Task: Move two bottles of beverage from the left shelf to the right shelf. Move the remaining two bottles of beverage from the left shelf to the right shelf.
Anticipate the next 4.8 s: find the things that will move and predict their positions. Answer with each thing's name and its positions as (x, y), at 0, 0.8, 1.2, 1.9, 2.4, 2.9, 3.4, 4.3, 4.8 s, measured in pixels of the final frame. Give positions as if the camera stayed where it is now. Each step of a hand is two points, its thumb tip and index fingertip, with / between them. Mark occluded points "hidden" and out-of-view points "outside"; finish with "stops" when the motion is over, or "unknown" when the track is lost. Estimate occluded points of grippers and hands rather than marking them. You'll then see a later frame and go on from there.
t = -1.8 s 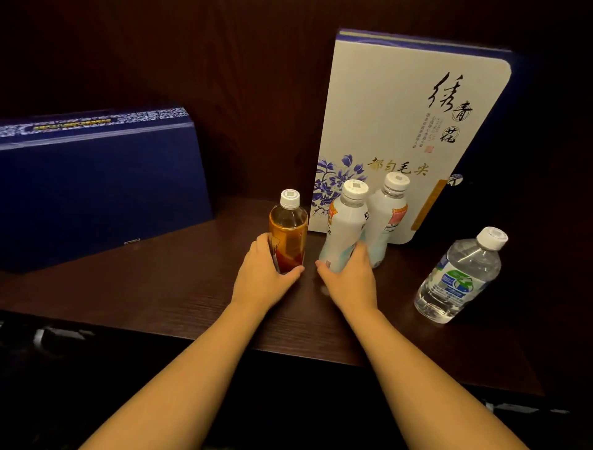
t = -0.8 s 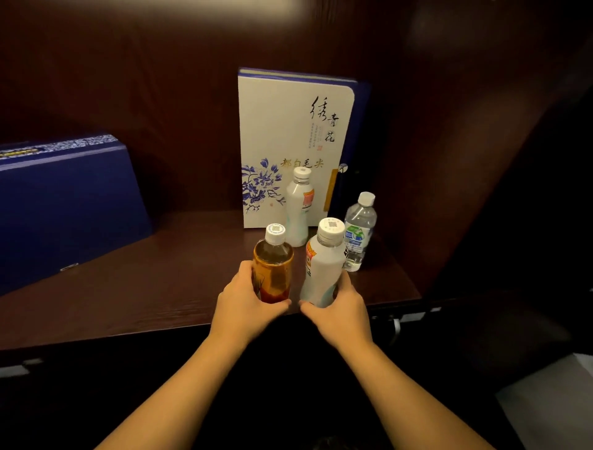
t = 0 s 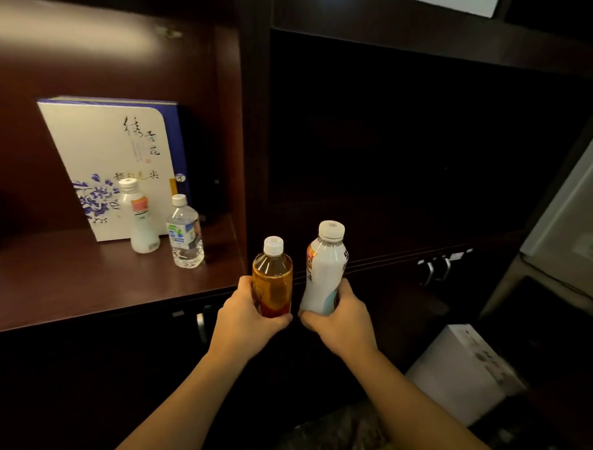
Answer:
amber tea bottle: (272, 279) (309, 227) (298, 232) (299, 234) stops
white drink bottle: (324, 270) (343, 224) (332, 222) (336, 224) stops
white drink bottle: (138, 216) (138, 216) (138, 216) (138, 216) (138, 216) (138, 216) (138, 216) (136, 214) (138, 238)
clear water bottle: (184, 233) (184, 233) (184, 233) (184, 233) (184, 233) (184, 233) (184, 233) (187, 230) (192, 246)
left hand: (297, 319)/(266, 288) (323, 253)/(298, 230) (310, 254)/(287, 234) (313, 254)/(288, 237) (308, 272)/(281, 259) (223, 277)/(207, 278) (152, 264)/(130, 262) (158, 241)/(134, 232) (167, 270)/(139, 260)
right hand: (301, 314)/(325, 281) (328, 255)/(344, 232) (318, 251)/(331, 231) (327, 256)/(333, 235) (335, 265)/(340, 255) (251, 278)/(257, 276) (183, 260)/(196, 247) (171, 259)/(195, 246) (179, 278)/(196, 259)

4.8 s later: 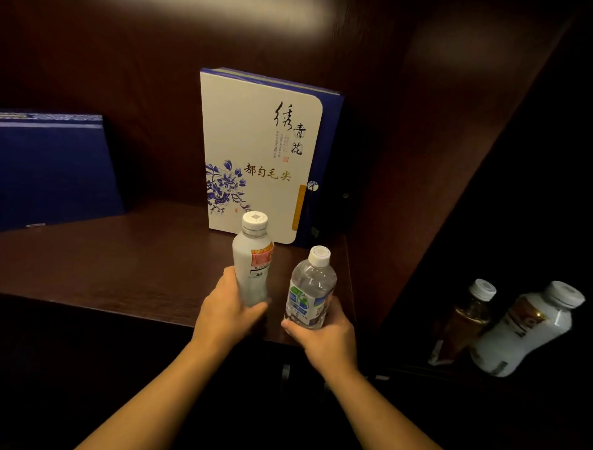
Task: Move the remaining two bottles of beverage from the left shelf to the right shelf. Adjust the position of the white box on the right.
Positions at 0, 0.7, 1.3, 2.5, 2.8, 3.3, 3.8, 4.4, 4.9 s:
white drink bottle: (252, 259) (471, 435) outside (586, 331) (584, 331) (584, 335) (584, 335) (584, 335) hidden
clear water bottle: (310, 289) (502, 433) outside outside outside outside outside outside hidden
left hand: (270, 305)/(245, 280) outside/(417, 435) outside (580, 375)/(543, 334) (581, 375)/(539, 332) outside/(558, 394) outside/(471, 430) (187, 401)/(167, 383) (199, 284)/(182, 263)
right hand: (282, 326)/(307, 304) outside/(496, 445) outside outside outside outside outside (291, 407)/(302, 408) (278, 284)/(288, 280)

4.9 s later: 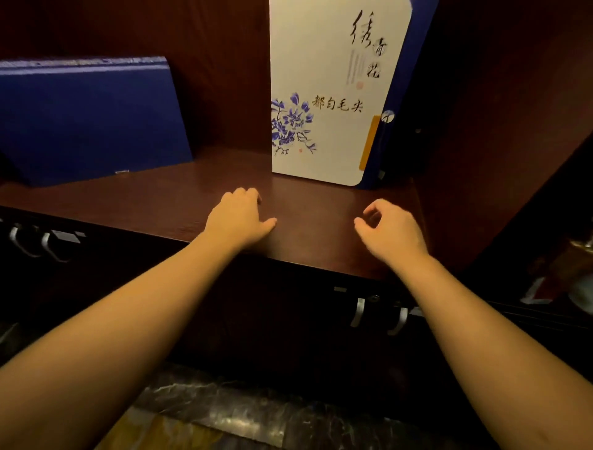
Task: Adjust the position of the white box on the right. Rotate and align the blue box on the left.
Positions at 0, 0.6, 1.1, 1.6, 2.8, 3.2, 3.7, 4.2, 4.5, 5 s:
left hand: (278, 219)/(258, 200) (302, 179)/(269, 152) (301, 179)/(274, 159) (297, 191)/(270, 167) (275, 236)/(249, 206) (270, 241)/(245, 208) (265, 241)/(247, 207) (214, 230)/(205, 220) (122, 195)/(101, 191) (15, 109)/outside
right hand: (356, 218)/(365, 215) (342, 184)/(382, 171) (346, 179)/(383, 170) (347, 191)/(373, 185) (342, 238)/(372, 227) (342, 245)/(375, 227) (346, 245)/(377, 233) (247, 217)/(249, 216) (153, 183)/(158, 176) (60, 94)/(63, 66)

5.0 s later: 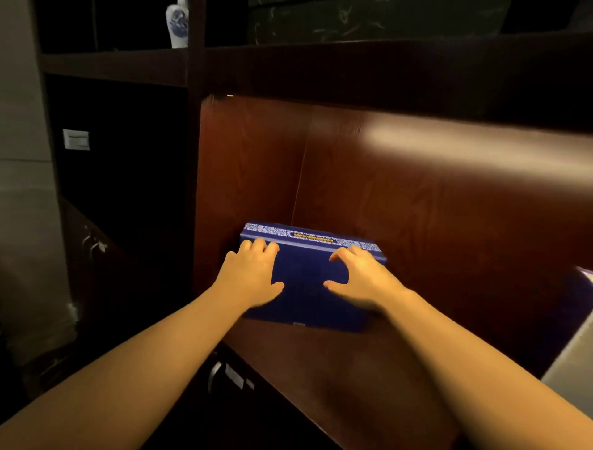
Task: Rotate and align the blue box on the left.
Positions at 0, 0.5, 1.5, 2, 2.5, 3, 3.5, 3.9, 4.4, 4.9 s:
blue gift box: (304, 278) (313, 294) (327, 320) (321, 319) (326, 322) (331, 326) (332, 319) (329, 316) (320, 310) (320, 310)
left hand: (285, 281)/(274, 246) (279, 251)/(289, 230) (330, 235)/(301, 246) (374, 279)/(340, 275) (354, 291)/(359, 259) (315, 300)/(343, 252) (318, 292)/(335, 248) (317, 289)/(338, 250) (318, 294)/(330, 267) (421, 446)/(414, 421)
right hand: (325, 282)/(330, 258) (318, 263)/(329, 225) (301, 271)/(361, 266) (285, 274)/(328, 281) (381, 291)/(395, 259) (353, 307)/(373, 261) (341, 296)/(382, 270) (339, 297)/(382, 270) (338, 302)/(368, 280) outside

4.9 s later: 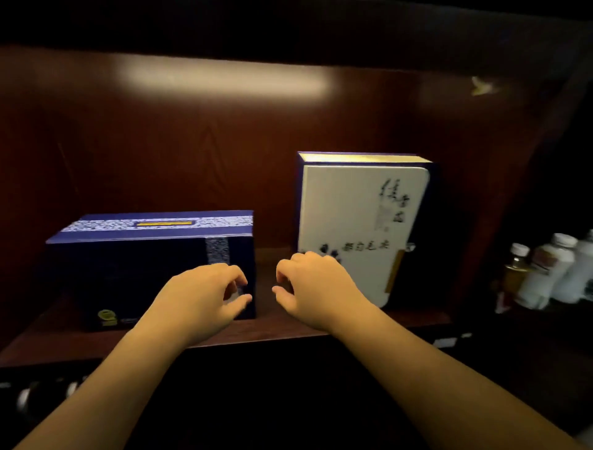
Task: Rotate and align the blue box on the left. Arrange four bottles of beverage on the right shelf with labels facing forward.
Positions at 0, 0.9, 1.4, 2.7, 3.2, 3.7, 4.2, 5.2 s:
amber tea bottle: (511, 277) (511, 277) (511, 277) (521, 279) (526, 278) (532, 278) (536, 276) (576, 245)
left hand: (254, 295)/(247, 286) (569, 304)/(563, 293) (540, 252)/(556, 242) (519, 247)/(514, 243) (522, 246)/(514, 241) (523, 245)/(512, 240) (520, 246)/(510, 238) (541, 244)/(526, 231)
right hand: (271, 284)/(280, 279) outside (592, 247)/(583, 243) (565, 246)/(542, 234) (556, 245)/(556, 242) (553, 246)/(563, 244) (548, 245)/(569, 241) (567, 231)/(553, 226)

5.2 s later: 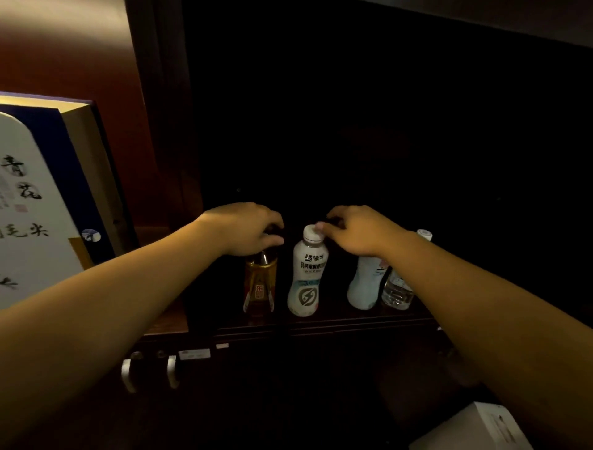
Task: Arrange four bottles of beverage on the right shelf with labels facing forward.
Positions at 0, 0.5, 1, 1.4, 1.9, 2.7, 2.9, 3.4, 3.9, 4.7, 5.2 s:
white drink bottle: (368, 277) (368, 277) (368, 270) (355, 267) (349, 269) (346, 271) (346, 270) (346, 270) (344, 266) (333, 267) (333, 267)
clear water bottle: (403, 283) (403, 283) (423, 272) (420, 273) (417, 276) (407, 273) (402, 272) (402, 273) (399, 272) (387, 270) (376, 270)
left hand: (283, 238)/(284, 220) (372, 217)/(371, 202) (386, 236)/(395, 226) (383, 232)/(374, 217) (370, 238)/(366, 227) (372, 239)/(361, 217) (372, 240)/(361, 219) (372, 242)/(362, 220) (376, 273)/(335, 236) (357, 302)/(336, 282) (357, 304)/(336, 283)
right hand: (316, 223)/(325, 216) (403, 216)/(392, 211) (423, 238)/(410, 229) (414, 240)/(409, 234) (416, 242)/(403, 235) (405, 243)/(396, 233) (401, 242)/(390, 233) (404, 242)/(391, 234) (406, 264)/(411, 230) (383, 304)/(389, 287) (373, 302)/(380, 288)

